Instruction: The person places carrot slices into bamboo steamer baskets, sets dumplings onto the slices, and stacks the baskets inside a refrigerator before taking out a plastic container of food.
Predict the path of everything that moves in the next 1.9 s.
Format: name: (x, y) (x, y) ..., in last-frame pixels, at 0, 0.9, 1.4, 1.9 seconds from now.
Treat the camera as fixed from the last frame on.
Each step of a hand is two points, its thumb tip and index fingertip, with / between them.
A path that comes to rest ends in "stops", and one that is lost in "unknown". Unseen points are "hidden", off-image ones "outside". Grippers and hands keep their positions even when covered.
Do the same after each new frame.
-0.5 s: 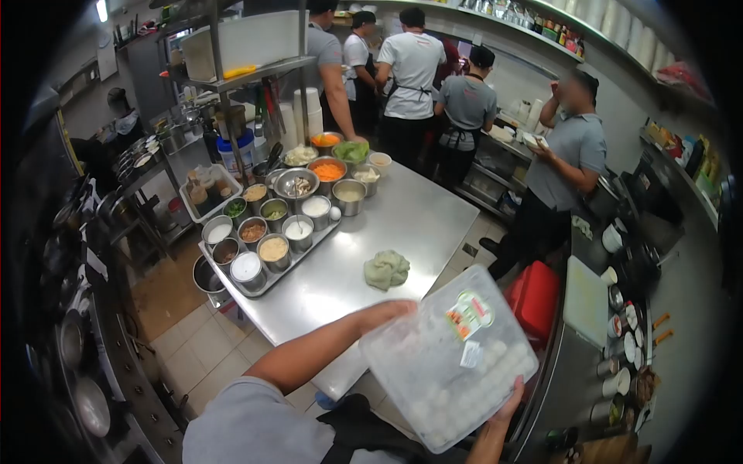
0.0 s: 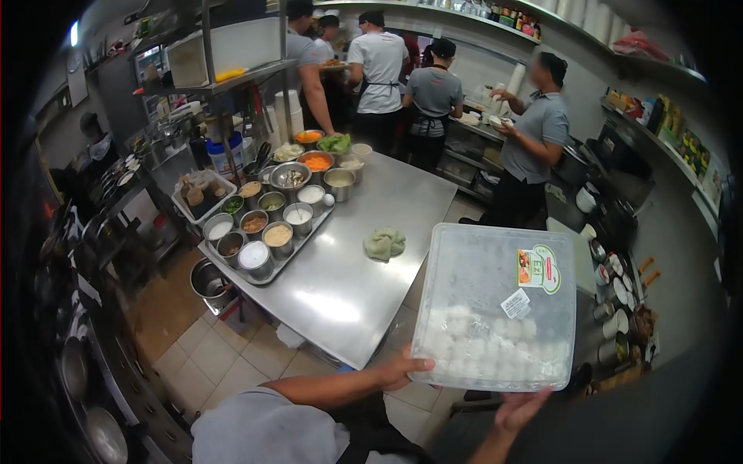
clear lidded plastic container of dumplings: (497, 307) (455, 384) (418, 388) (294, 336)
left hand: (430, 360)/(443, 341) (331, 378)/(370, 368) (293, 380)/(336, 370) (191, 315)/(216, 312)

